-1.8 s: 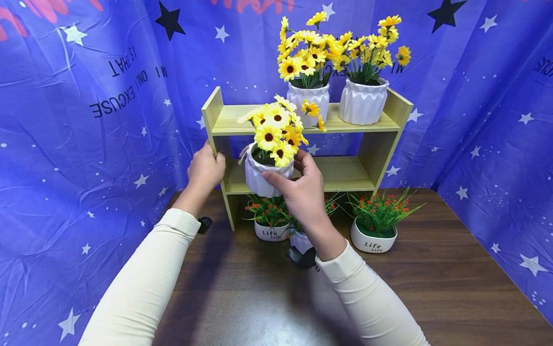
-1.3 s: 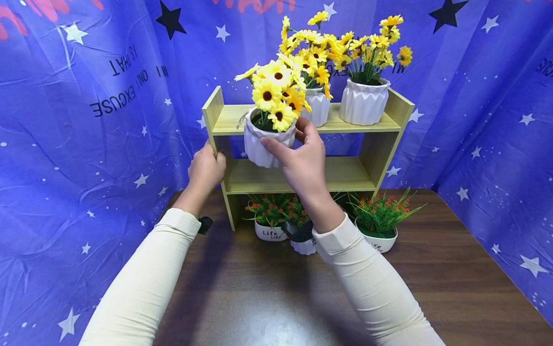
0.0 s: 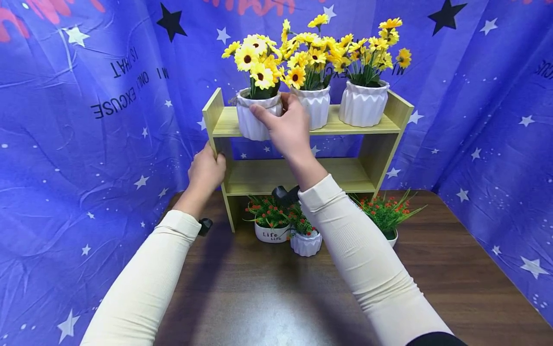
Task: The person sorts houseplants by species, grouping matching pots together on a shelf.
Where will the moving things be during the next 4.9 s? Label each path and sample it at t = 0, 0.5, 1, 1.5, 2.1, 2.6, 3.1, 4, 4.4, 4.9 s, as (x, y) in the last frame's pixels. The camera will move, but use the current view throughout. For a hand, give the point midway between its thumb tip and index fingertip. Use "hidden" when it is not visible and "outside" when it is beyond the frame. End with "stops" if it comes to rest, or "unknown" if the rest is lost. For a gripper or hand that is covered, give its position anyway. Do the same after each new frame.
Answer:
right hand: (263, 99) (259, 95) (271, 104) (316, 146) (341, 204) (360, 231) (392, 238) (385, 234) (385, 234) (392, 227)

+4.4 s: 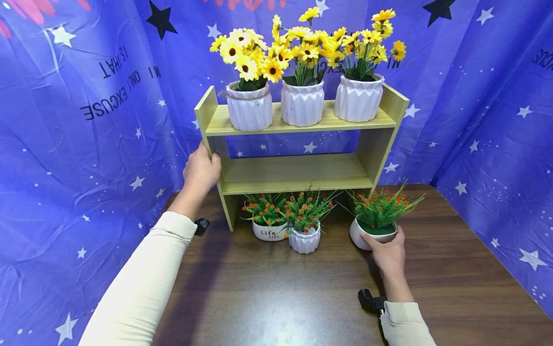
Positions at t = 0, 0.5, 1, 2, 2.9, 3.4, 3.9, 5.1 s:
orange flowers in oval white Life pot: (375, 223) (382, 216) (376, 196) (345, 165) (343, 153) stops
right hand: (383, 230) (389, 223) (383, 204) (351, 164) (350, 154) (356, 180) (336, 220) (308, 231)

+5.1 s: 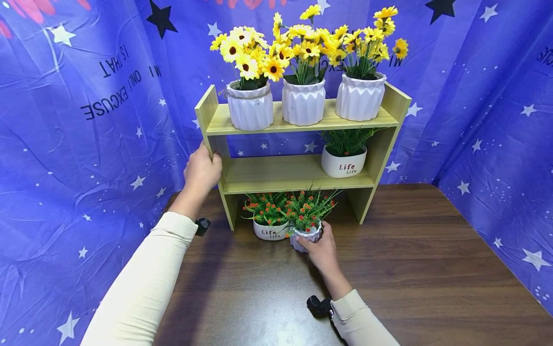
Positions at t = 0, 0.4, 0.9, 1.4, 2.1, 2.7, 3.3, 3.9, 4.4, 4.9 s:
orange flowers in ribbed white pot: (305, 227) (305, 228) (311, 228) (314, 222) (315, 209) (308, 185) (303, 169) (299, 160) stops
right hand: (309, 231) (309, 231) (315, 231) (320, 227) (322, 215) (313, 190) (307, 170) (303, 159) (308, 164) (308, 199)

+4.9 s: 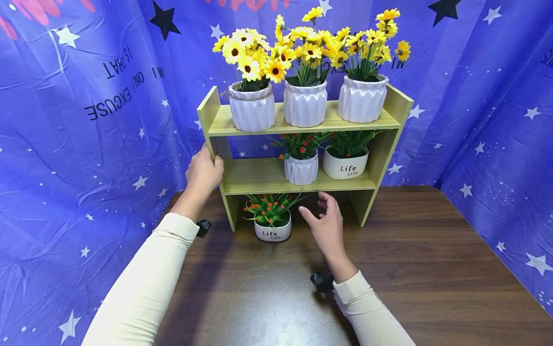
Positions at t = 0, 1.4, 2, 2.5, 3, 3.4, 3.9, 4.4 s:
orange flowers in oval white Life pot: (272, 221) (272, 220) (270, 225) (273, 225) (271, 209) (268, 188) (259, 176) (255, 166)
right hand: (309, 200) (281, 222) (279, 226) (283, 227) (285, 211) (280, 191) (270, 178) (264, 166)

